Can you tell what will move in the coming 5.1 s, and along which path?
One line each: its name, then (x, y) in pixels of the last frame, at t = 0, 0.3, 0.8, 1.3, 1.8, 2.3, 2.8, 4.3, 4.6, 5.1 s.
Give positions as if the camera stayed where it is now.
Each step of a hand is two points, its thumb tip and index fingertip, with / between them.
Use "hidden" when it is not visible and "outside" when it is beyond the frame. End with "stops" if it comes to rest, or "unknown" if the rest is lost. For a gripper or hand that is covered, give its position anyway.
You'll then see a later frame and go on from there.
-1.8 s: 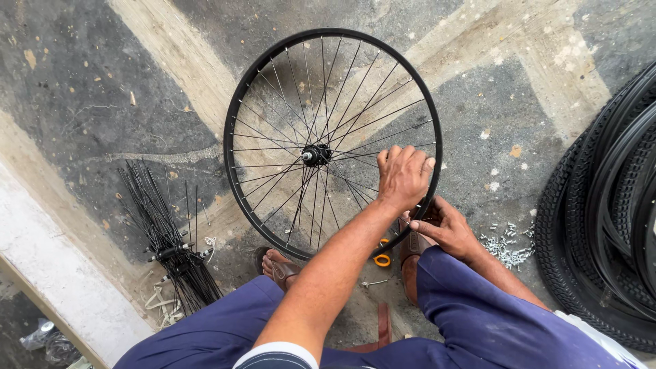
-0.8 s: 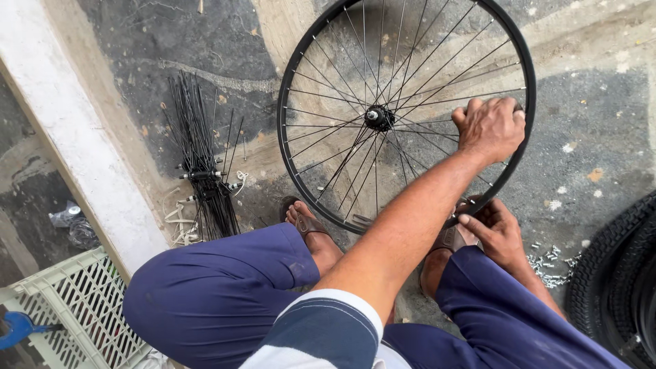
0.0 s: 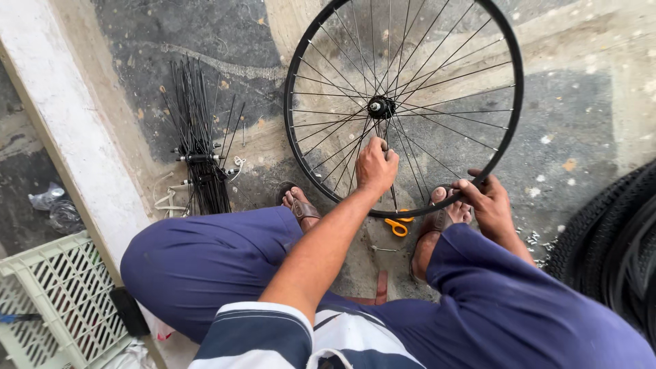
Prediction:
black spoked bicycle wheel: (393, 104) (377, 114) (375, 116) (382, 113) (384, 111) (389, 99) (396, 95) stops
small silver spoke nipple: hidden hidden hidden hidden hidden hidden hidden hidden (504, 196) (489, 170)
left hand: (391, 150)/(383, 147) (382, 150)/(379, 146) (365, 160)/(361, 162) (371, 157)/(365, 159) (378, 194)/(377, 183) (372, 176)/(374, 165) (381, 169)/(382, 164) (480, 158)/(472, 158) (480, 152)/(473, 153) (482, 152)/(471, 150)
right hand: (465, 182)/(469, 171) (449, 196)/(450, 190) (442, 195)/(452, 186) (451, 188)/(458, 178) (442, 202)/(458, 184) (439, 197)/(451, 182) (433, 197)/(447, 185) (515, 231)/(520, 234) (509, 200)/(509, 194) (492, 169)/(507, 165)

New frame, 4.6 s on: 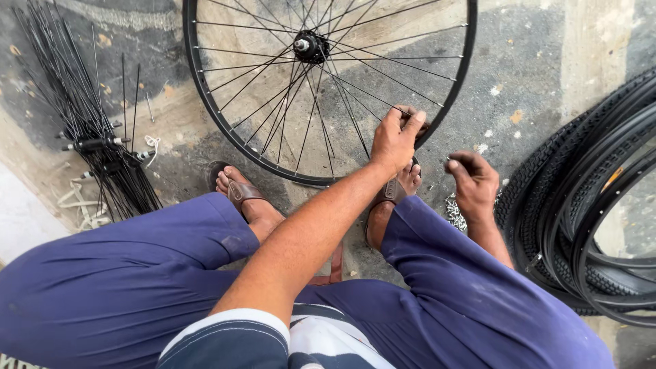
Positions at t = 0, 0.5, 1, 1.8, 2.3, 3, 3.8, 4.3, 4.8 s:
small silver spoke nipple: (447, 159) (431, 136) hidden hidden hidden hidden hidden hidden hidden
left hand: (421, 115)/(415, 115) (423, 115)/(413, 111) (421, 117)/(411, 115) (421, 126)/(418, 124) (421, 125)/(418, 121) (424, 120)/(419, 120) (366, 116)/(345, 106) (400, 140)/(394, 136) (410, 128)/(403, 119)
right hand: (452, 163)/(451, 157) (434, 133)/(449, 130) (427, 131)/(439, 125) (427, 137)/(433, 129) (428, 188)/(433, 187) (423, 186)/(429, 186) (432, 138)/(430, 135) (428, 143)/(428, 139) (422, 142)/(437, 140)

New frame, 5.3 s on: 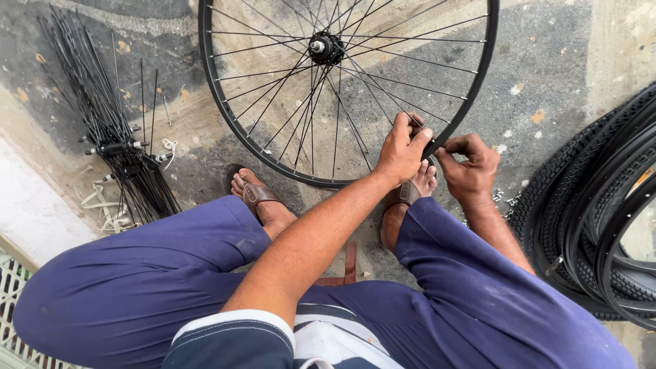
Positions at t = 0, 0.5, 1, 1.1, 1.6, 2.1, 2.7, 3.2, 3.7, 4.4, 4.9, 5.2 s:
left hand: (427, 132)/(419, 123) (423, 132)/(417, 126) (436, 132)/(443, 122) (434, 133)/(443, 123) (435, 127)/(445, 116) (434, 129)/(443, 122) (433, 129)/(446, 113) (433, 133)/(447, 116) (315, 95)/(317, 90) (363, 133)/(362, 128) (369, 144)/(366, 129) (368, 147)/(366, 131)
right hand: (439, 147)/(450, 149) (439, 145)/(447, 139) (439, 142)/(447, 135) (446, 151)/(455, 141) (463, 203)/(482, 194) (489, 202)/(491, 196) (437, 156)/(432, 146) (431, 156)/(425, 147) (432, 155)/(427, 146) (430, 155)/(425, 148) (424, 160)/(418, 155) (421, 161)/(414, 154)

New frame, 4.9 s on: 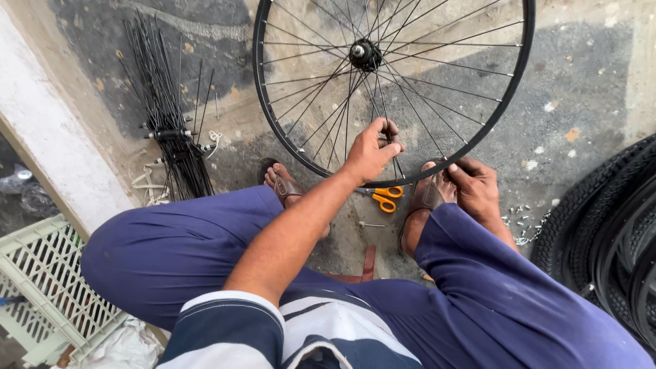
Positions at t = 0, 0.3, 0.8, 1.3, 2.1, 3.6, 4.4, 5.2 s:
left hand: (398, 146)/(397, 132) (398, 147)/(397, 133) (396, 163)/(391, 145) (384, 139)/(389, 140) (422, 157)/(413, 154) (455, 148)/(462, 140) (454, 146)/(452, 146) (455, 142)/(452, 145)
right hand: (452, 167)/(446, 162) (448, 167)/(442, 159) (438, 168)/(438, 163) (440, 172)/(438, 164) (443, 176)/(440, 172) (463, 155)/(471, 151) (459, 157)/(466, 152) (473, 166)/(473, 155)

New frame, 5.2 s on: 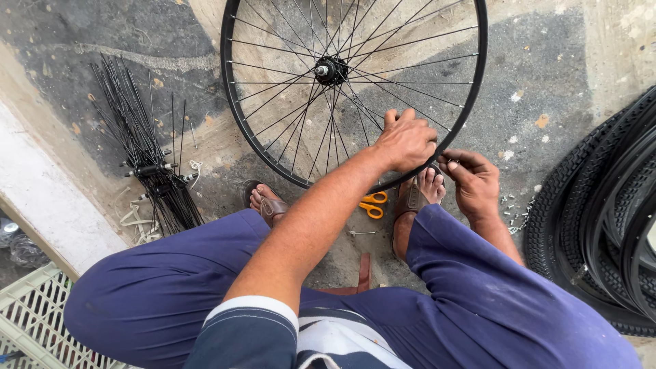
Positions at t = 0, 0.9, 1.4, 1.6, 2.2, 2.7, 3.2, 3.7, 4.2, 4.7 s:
left hand: (430, 144)/(428, 146) (436, 139)/(433, 141) (440, 138)/(433, 140) (436, 139)/(436, 138) (438, 138)/(434, 139) (393, 132)/(370, 117) (406, 164)/(393, 163) (421, 148)/(416, 147) (423, 147)/(417, 145) (424, 143)/(429, 137)
right hand: (451, 164)/(450, 154) (441, 161)/(440, 154) (442, 158)/(439, 152) (443, 155)/(438, 149) (440, 158)/(436, 153) (439, 159)/(435, 155) (441, 156)/(440, 150) (433, 171)/(434, 165) (431, 166)/(435, 161) (439, 159)/(443, 155)

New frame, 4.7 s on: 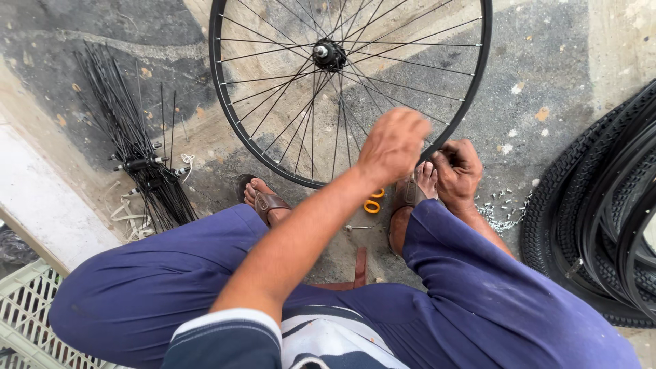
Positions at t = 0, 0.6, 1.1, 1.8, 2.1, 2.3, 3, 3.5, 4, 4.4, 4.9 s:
left hand: (420, 137)/(425, 131) (433, 145)/(434, 131) (420, 145)/(435, 131) (424, 140)/(436, 125) (427, 141)/(439, 124) (430, 137)/(438, 127) (430, 136)/(437, 126) (430, 138)/(440, 120) (429, 141)/(444, 121) (429, 136)/(437, 123) (429, 137)/(438, 122)
right hand: (435, 153)/(439, 149) (435, 153)/(441, 145) (437, 150)/(443, 142) (436, 150)/(443, 143) (438, 150)/(443, 143) (442, 153)/(448, 146) (484, 204)/(486, 199) (473, 152)/(481, 140) (476, 102)/(474, 96) (470, 91)/(469, 85) (464, 81)/(474, 68)

